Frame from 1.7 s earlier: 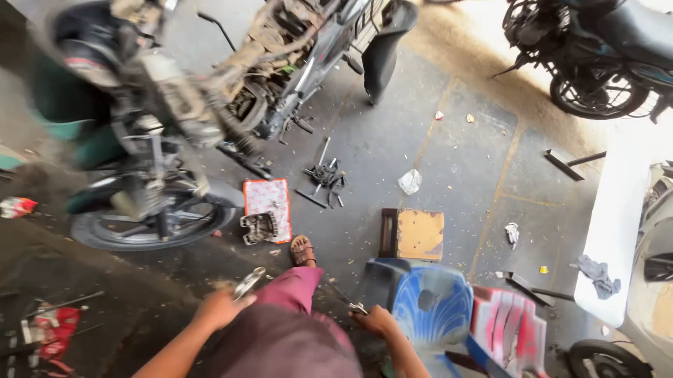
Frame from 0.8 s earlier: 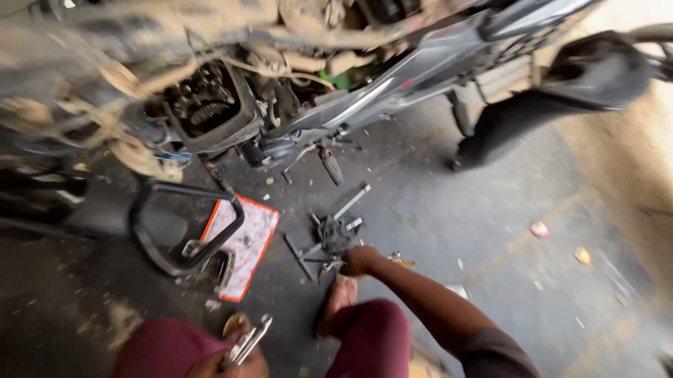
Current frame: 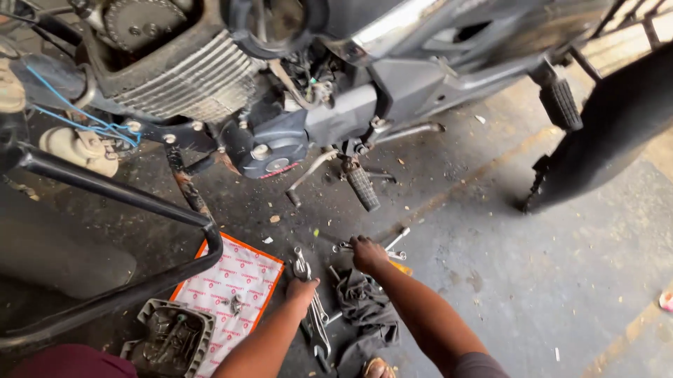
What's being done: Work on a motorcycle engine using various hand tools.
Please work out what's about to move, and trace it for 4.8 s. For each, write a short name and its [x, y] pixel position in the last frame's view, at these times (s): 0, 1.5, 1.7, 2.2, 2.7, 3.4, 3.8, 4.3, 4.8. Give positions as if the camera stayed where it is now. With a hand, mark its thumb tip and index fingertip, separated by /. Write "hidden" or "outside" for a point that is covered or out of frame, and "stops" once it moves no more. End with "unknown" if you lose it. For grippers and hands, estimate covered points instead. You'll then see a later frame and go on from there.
large open-end wrench: [312, 307] [357, 300] stops
long ring spanner: [309, 286] [343, 274] stops
bunch of small spanners and orange hacksaw blade: [387, 258] [406, 260] stops
dark grey rag: [367, 310] [367, 310] [367, 310] [490, 356] [398, 364] [388, 376] [453, 370] [463, 356] [463, 356]
T-handle socket wrench: [333, 318] [367, 319] [394, 300] [418, 300] stops
left hand: [319, 278]/[311, 282] [325, 336]/[322, 347] [358, 340]/[355, 341] [324, 344]/[297, 354] outside/[393, 339] [356, 329]/[397, 341] [346, 215]/[340, 203] [340, 94]/[338, 103] [352, 97]/[348, 115]
right hand: [358, 253]/[351, 243] [412, 363]/[419, 351] [390, 359]/[397, 351] [479, 362]/[498, 337] [414, 347]/[409, 335] [386, 350]/[383, 333] [430, 322]/[443, 310] [404, 306]/[409, 296] [398, 308]/[401, 299]

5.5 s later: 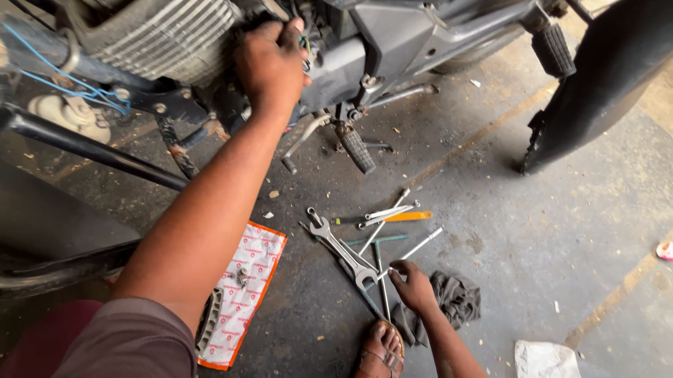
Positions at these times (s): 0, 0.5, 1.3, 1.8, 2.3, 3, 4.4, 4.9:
large open-end wrench: [343, 252] [343, 252] [343, 252] [341, 243] [379, 257] [404, 250] [410, 206] [413, 200]
dark grey rag: [448, 302] [450, 291] [354, 327] [330, 354] [343, 349] stops
long thin screwdriver: [322, 243] [322, 243] [322, 243] [322, 243] [334, 246] [289, 325] [335, 103] [338, 101]
left hand: [299, 20]/[301, 36] [306, 127]/[305, 126] [357, 301]/[358, 310] [345, 342]/[330, 329] [330, 252]/[331, 236] [291, 340]/[290, 338] [339, 108]/[338, 90] [345, 106]/[342, 88]
right hand: [389, 271]/[393, 264] [422, 284]/[427, 277] [364, 325]/[362, 303] [356, 283]/[360, 258] [391, 295]/[395, 288] [405, 288]/[405, 285] [400, 248]/[399, 241] [401, 245]/[401, 238]

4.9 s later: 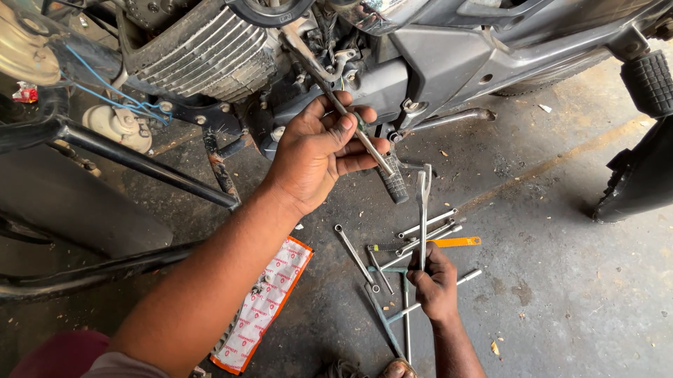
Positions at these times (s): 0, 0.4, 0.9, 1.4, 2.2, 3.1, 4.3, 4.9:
large open-end wrench: [423, 229] [420, 226] [420, 228] [421, 228] [421, 231] [385, 208] [430, 221] [431, 220]
long thin screwdriver: [345, 114] [350, 114] [354, 119] [359, 121] [358, 118] [351, 109] [344, 118] [345, 119]
left hand: [350, 121]/[351, 102] [356, 122]/[357, 105] [360, 125]/[358, 107] [365, 127]/[362, 107] [364, 127]/[361, 110] [357, 112]/[353, 98] [358, 128]/[357, 114] [357, 128]/[358, 116]
right hand: [415, 274]/[415, 266] [415, 274]/[412, 262] [416, 274]/[412, 263] [414, 273]/[414, 264] [392, 246]/[394, 236] [374, 240]/[374, 229] [396, 250]/[400, 243] [398, 247]/[402, 240]

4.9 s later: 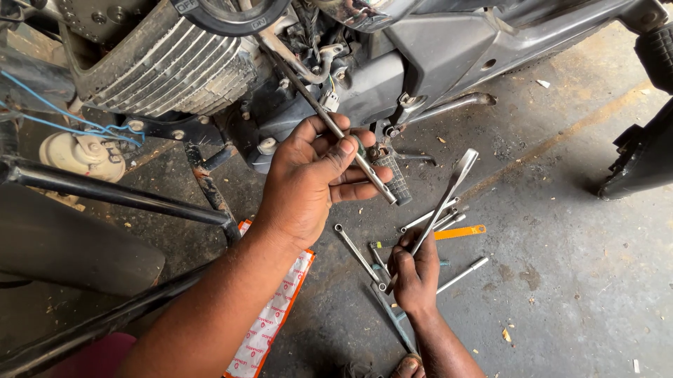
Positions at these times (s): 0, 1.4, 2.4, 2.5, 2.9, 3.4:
large open-end wrench: [433, 220] [404, 303] [439, 325] stops
long thin screwdriver: [334, 129] [345, 321] stops
left hand: [349, 140]/[349, 124] [344, 257]/[335, 237] [251, 51]/[240, 41] [251, 47]/[247, 40] [237, 42]/[235, 36] unknown
right hand: [401, 251]/[405, 244] [415, 307]/[421, 293] [390, 300]/[387, 287] [389, 302]/[386, 288] [400, 308]/[398, 292] [399, 308]/[395, 293]

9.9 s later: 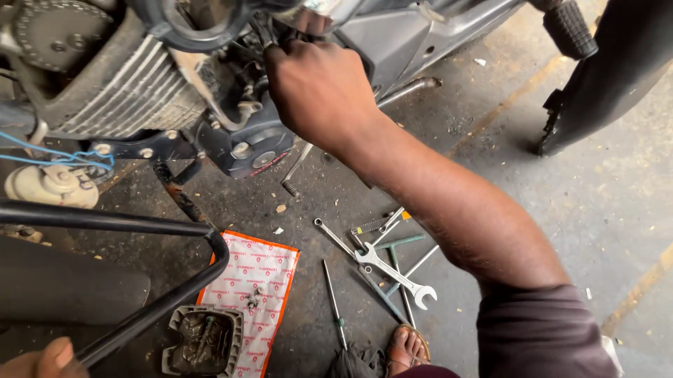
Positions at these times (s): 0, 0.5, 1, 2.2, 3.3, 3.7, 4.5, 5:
right hand: [288, 81]/[289, 70] [270, 93]/[277, 88] [274, 100]/[289, 106] [256, 81]/[267, 85] [254, 72]/[275, 82] [318, 104]/[318, 87] [262, 76]/[275, 84] [308, 107]/[310, 95]

